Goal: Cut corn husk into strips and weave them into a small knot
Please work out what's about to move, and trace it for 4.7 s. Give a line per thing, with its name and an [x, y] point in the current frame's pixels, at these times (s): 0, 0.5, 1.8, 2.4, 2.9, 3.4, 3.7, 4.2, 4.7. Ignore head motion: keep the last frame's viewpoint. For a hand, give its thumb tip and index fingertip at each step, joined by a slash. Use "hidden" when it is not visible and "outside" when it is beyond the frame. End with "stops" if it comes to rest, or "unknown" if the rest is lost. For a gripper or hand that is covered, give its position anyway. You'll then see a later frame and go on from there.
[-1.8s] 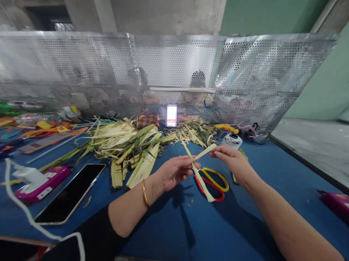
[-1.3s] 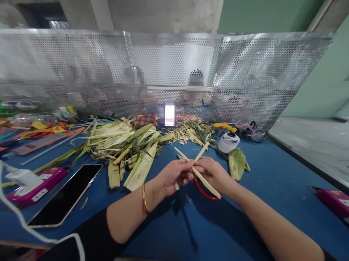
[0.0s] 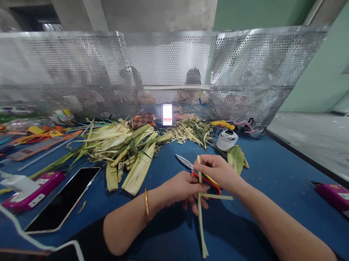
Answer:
woven corn husk strips: [200, 194] [189, 169] [190, 166] [183, 160] [184, 165] [184, 164] [190, 164] [184, 161] [183, 159]
left hand: [213, 188]/[211, 201] [191, 164]/[195, 170] [193, 165]/[197, 166] [184, 161]/[183, 160] [189, 165]/[188, 163] [186, 164]/[185, 165] [195, 169]/[197, 173] [190, 162]/[189, 165] [189, 161]/[188, 160]
right hand: [193, 165]/[199, 173] [193, 168]/[192, 174] [197, 162]/[198, 169] [195, 167]/[185, 165] [194, 168]/[186, 171] [192, 173]/[185, 173] [194, 163]/[193, 166] [194, 163]/[196, 162] [191, 161]/[192, 174]

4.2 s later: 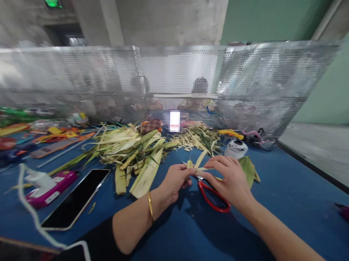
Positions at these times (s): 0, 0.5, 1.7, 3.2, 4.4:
woven corn husk strips: [193, 168] [192, 166] [200, 171] [211, 181] [191, 173]
left hand: [199, 170]/[198, 173] [198, 168]/[197, 167] [206, 172]/[204, 176] [218, 189]/[210, 197] [202, 170]/[201, 177]
right hand: [203, 171]/[205, 170] [200, 169]/[200, 182] [205, 167]/[205, 174] [205, 167]/[208, 174] [194, 198]/[187, 197]

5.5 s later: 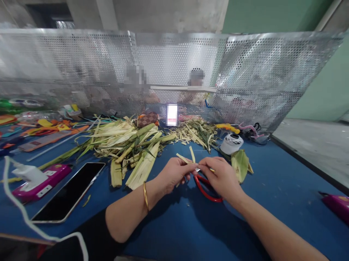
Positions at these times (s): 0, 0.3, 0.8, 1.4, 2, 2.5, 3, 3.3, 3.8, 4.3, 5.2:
woven corn husk strips: [194, 165] [195, 166] [199, 170] [201, 181] [202, 175] [193, 161] [190, 157] [190, 161] [195, 167] [198, 174] [196, 171]
left hand: [201, 165]/[197, 173] [201, 167]/[194, 174] [206, 172]/[195, 178] [210, 182]/[204, 193] [207, 170]/[206, 182] [202, 166]/[199, 168] [198, 162]/[197, 162] [199, 163]/[194, 166] [198, 159]/[198, 170] [208, 174]/[203, 184] [202, 162]/[202, 175]
right hand: [200, 165]/[200, 172] [200, 163]/[201, 171] [200, 162]/[207, 170] [195, 168]/[198, 176] [210, 155]/[208, 154] [193, 179]/[192, 184] [198, 168]/[195, 158] [198, 166]/[203, 177] [202, 157]/[202, 166] [206, 157]/[207, 149] [208, 152]/[208, 160]

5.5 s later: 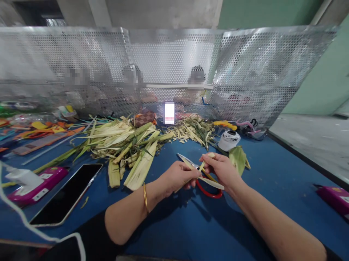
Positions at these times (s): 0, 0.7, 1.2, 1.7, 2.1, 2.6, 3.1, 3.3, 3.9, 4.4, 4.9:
woven corn husk strips: [197, 173] [190, 158] [189, 156] [194, 167] [200, 177] [192, 162] [198, 158] [199, 157] [190, 159] [191, 162] [193, 168]
left hand: [205, 174]/[200, 182] [199, 163]/[194, 160] [196, 159]/[194, 160] [201, 166]/[193, 176] [207, 180]/[199, 191] [198, 160]/[196, 168] [197, 173]/[204, 158] [192, 166]/[204, 158] [193, 155]/[196, 159] [198, 162]/[197, 167] [198, 165]/[200, 177]
right hand: [201, 154]/[201, 161] [191, 170]/[198, 182] [197, 156]/[198, 164] [200, 159]/[198, 158] [197, 162]/[201, 170] [204, 156]/[205, 165] [207, 153]/[208, 160] [209, 151]/[208, 158] [207, 151]/[207, 157] [200, 162]/[204, 169] [205, 160]/[203, 163]

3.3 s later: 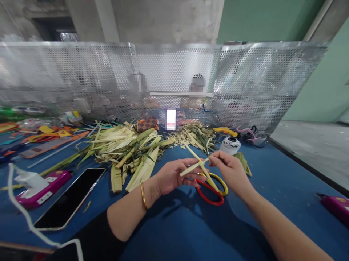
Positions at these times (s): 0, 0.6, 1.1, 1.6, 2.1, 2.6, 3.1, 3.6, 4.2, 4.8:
woven corn husk strips: [201, 163] [192, 165] [193, 169] [194, 174] [191, 167] [192, 166] [192, 168] [193, 169] [188, 166] [196, 169]
left hand: [194, 171]/[205, 165] [195, 161]/[197, 165] [199, 168]/[199, 173] [200, 171]/[201, 183] [194, 169]/[196, 171] [199, 168]/[198, 170] [200, 171]/[199, 171] [200, 167]/[199, 166] [194, 163]/[191, 164] [202, 167]/[203, 175]
right hand: [210, 157]/[209, 164] [208, 157]/[208, 164] [201, 168]/[205, 175] [206, 166]/[204, 169] [197, 174]/[192, 173] [190, 183]/[182, 180] [187, 186]/[184, 183] [198, 167]/[201, 173] [196, 176]/[189, 175] [200, 165]/[204, 173]

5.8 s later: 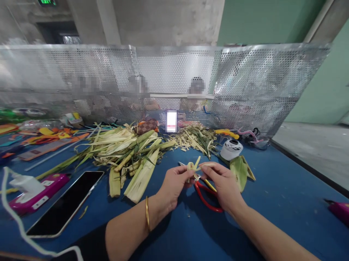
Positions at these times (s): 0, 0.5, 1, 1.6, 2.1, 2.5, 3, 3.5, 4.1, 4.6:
woven corn husk strips: [193, 168] [197, 170] [199, 173] [200, 173] [196, 172] [195, 172] [195, 171] [198, 171] [199, 176] [206, 185]
left hand: [200, 170]/[199, 172] [201, 174]/[199, 174] [198, 176]/[201, 176] [204, 173]/[201, 181] [203, 175]/[199, 178] [199, 174]/[198, 177] [200, 172]/[199, 175] [198, 175]/[200, 176] [197, 179]/[203, 180] [207, 189]/[209, 193]
right hand: [201, 166]/[200, 168] [200, 173]/[209, 182] [199, 178]/[205, 184] [202, 167]/[205, 171] [203, 167]/[198, 159] [203, 168]/[198, 161] [201, 170]/[201, 170] [200, 174]/[203, 175] [198, 177]/[199, 172] [205, 169]/[207, 175]

